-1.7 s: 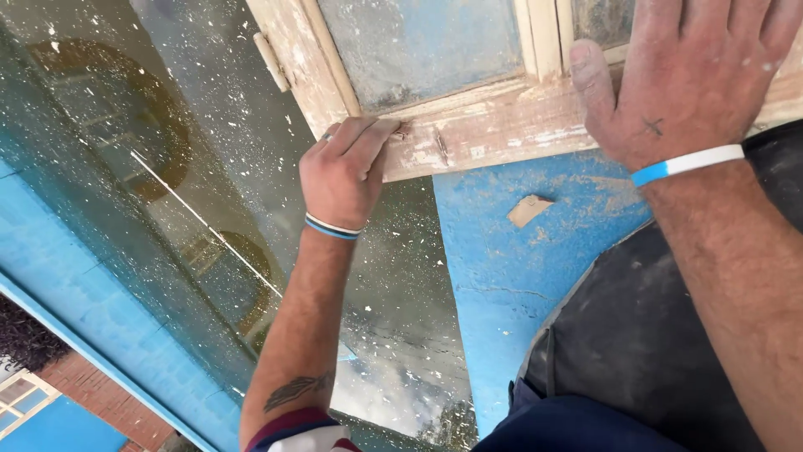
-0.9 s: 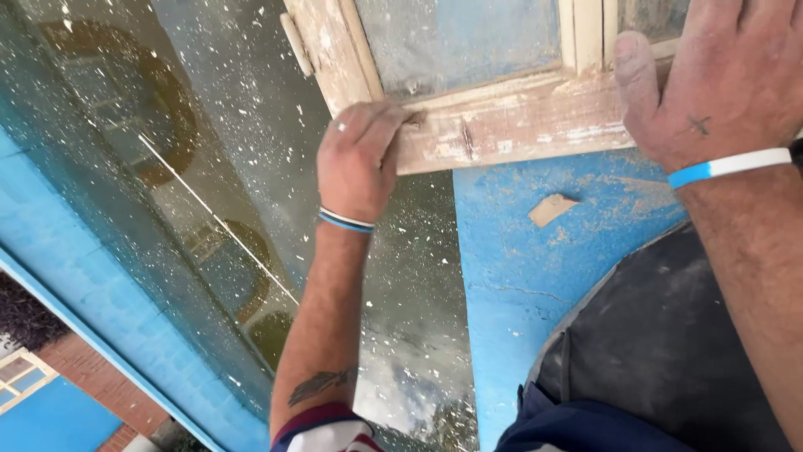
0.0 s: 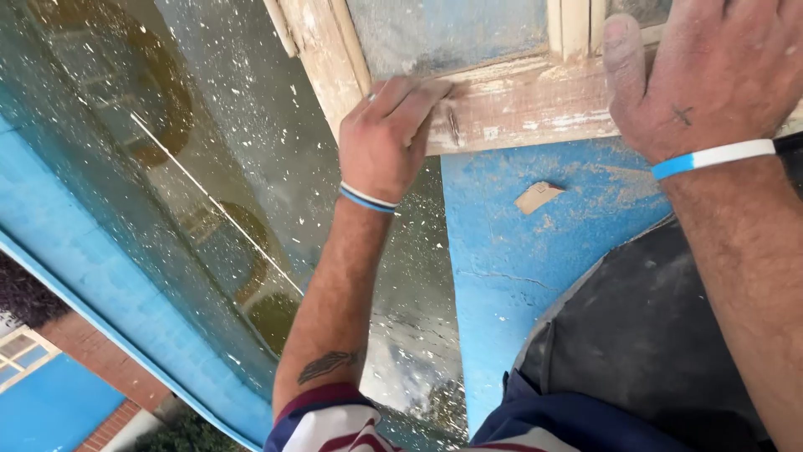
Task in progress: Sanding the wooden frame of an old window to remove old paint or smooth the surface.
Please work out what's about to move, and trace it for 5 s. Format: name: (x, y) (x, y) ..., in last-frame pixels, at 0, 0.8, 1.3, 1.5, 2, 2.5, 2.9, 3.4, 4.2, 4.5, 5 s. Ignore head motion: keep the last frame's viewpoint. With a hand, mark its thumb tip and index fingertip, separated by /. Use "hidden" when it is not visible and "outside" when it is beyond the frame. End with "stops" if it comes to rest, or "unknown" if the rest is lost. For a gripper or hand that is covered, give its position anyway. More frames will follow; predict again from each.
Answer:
folded piece of sandpaper: (444, 92) (422, 93) (479, 88) (407, 102) (458, 78) (411, 88) (425, 98) (552, 59) (421, 93) (473, 76) (445, 83)
left hand: (432, 93)/(440, 82) (422, 97)/(425, 91) (457, 103)/(464, 89) (407, 106)/(414, 98) (457, 90)/(460, 78) (416, 95)/(427, 89) (427, 92)/(430, 83) (514, 72)/(515, 64) (415, 106)/(414, 82) (470, 90)/(480, 81) (443, 101)/(447, 72)
right hand: (629, 8)/outside (631, 14)/outside (623, 23)/outside (625, 12)/outside (632, 20)/outside (634, 15)/outside (641, 17)/outside (635, 5)/outside (657, 9)/outside (628, 15)/outside (611, 18)/outside

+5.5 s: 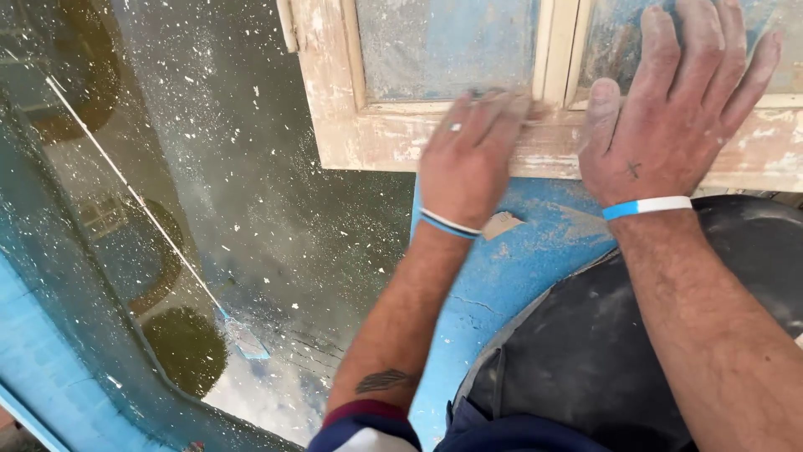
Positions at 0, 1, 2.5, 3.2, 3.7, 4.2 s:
folded piece of sandpaper: (529, 109) (567, 38) outside (534, 105) outside outside
left hand: (513, 122)/(530, 101) (567, 30)/(552, 47) (524, 22)/outside (509, 113)/(521, 97) outside outside
right hand: (600, 77)/(647, 11) (609, 66)/outside (584, 92)/(639, 30) (563, 107)/(561, 111) (659, 38)/(673, 2) (656, 15)/outside

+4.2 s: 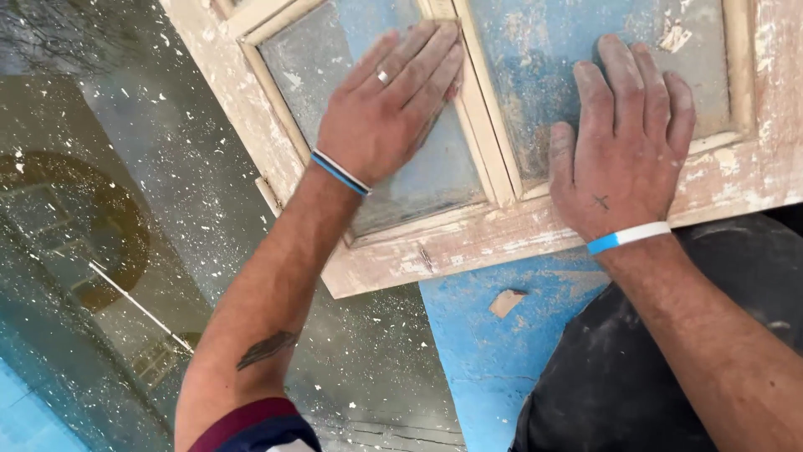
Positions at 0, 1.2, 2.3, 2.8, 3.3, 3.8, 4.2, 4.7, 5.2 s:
folded piece of sandpaper: (449, 50) (487, 58) (463, 189) (446, 112) (484, 210) (440, 113) (465, 144) (483, 143) (467, 172)
left hand: (448, 88)/(464, 43) (529, 110)/(490, 58) (462, 226)/(431, 192) (483, 309)/(427, 270) (483, 308)/(430, 270) (485, 310)/(431, 271) (482, 307)/(430, 270) (484, 301)/(433, 267) (484, 300)/(429, 266)
right hand: (559, 124)/(584, 67) (580, 127)/(600, 80) (526, 240)/(478, 195) (494, 190)/(464, 109) (543, 298)/(505, 248) (480, 191)/(468, 116) (519, 242)/(481, 174) (551, 211)/(494, 171) (526, 256)/(478, 200)

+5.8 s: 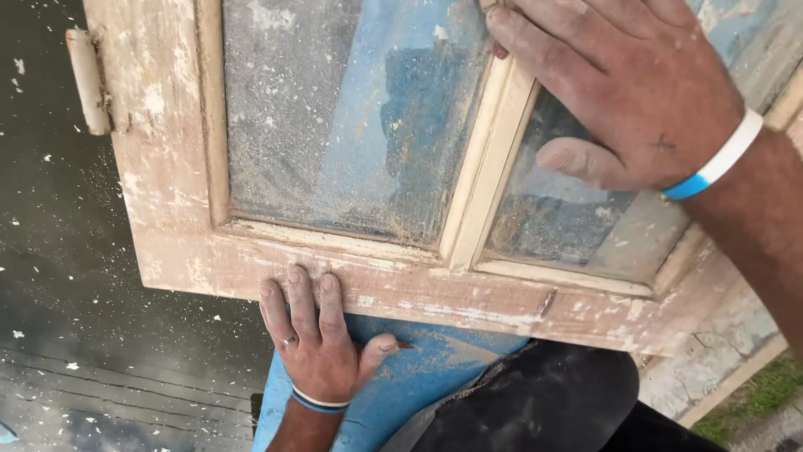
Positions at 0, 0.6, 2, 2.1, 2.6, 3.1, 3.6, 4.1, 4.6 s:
folded piece of sandpaper: (499, 23) outside outside (445, 21) outside outside outside (469, 16) outside
left hand: (399, 338)/(331, 277) (392, 319)/(325, 263) (392, 312)/(318, 271) (394, 319)/(316, 278) (392, 314)/(315, 270) (393, 307)/(310, 256) (392, 299)/(315, 254) (394, 300)/(317, 254) (388, 302)/(310, 254)
right hand: (541, 162)/(500, 20) (454, 156)/outside (378, 44)/outside (377, 183)/(471, 37) (405, 19)/outside (398, 129)/outside (393, 47)/outside (391, 168)/(495, 9) (412, 22)/outside

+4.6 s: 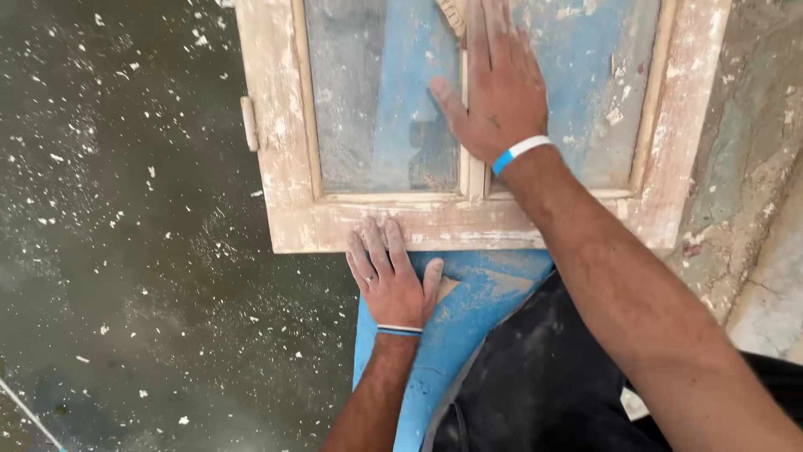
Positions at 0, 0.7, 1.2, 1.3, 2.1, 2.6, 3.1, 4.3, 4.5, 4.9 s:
folded piece of sandpaper: (453, 15) (476, 47) outside (497, 7) outside outside (609, 43) outside outside outside
left hand: (442, 257)/(389, 222) (478, 189)/(462, 140) (519, 62)/outside (529, 103)/(506, 24) outside outside (600, 46)/(574, 49) outside outside outside
right hand: (437, 79)/(479, 1) (507, 100)/(509, 31) (604, 96)/(663, 26) (606, 95)/(668, 23) (596, 106)/(648, 43) (597, 107)/(651, 41) (628, 122)/(665, 62) outside outside outside

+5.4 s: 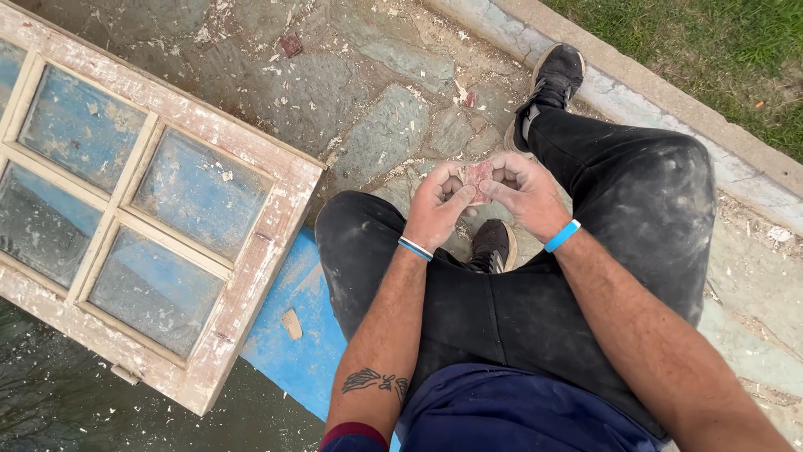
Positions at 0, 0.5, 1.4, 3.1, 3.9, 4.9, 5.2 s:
folded piece of sandpaper: (477, 180) (469, 196) (463, 181) (385, 234) (241, 245) (262, 261) (270, 271)
left hand: (471, 185)/(465, 174) (451, 176)/(464, 177) (463, 181)/(461, 181) (331, 248)/(334, 230) (239, 249)/(236, 247) (258, 258)/(261, 262) (266, 268)/(269, 276)
right hand: (481, 181)/(484, 175) (485, 184)/(480, 185) (471, 181)/(477, 181) (436, 234)/(419, 220) (279, 177)/(281, 141) (282, 180)/(285, 143) (283, 186)/(286, 149)

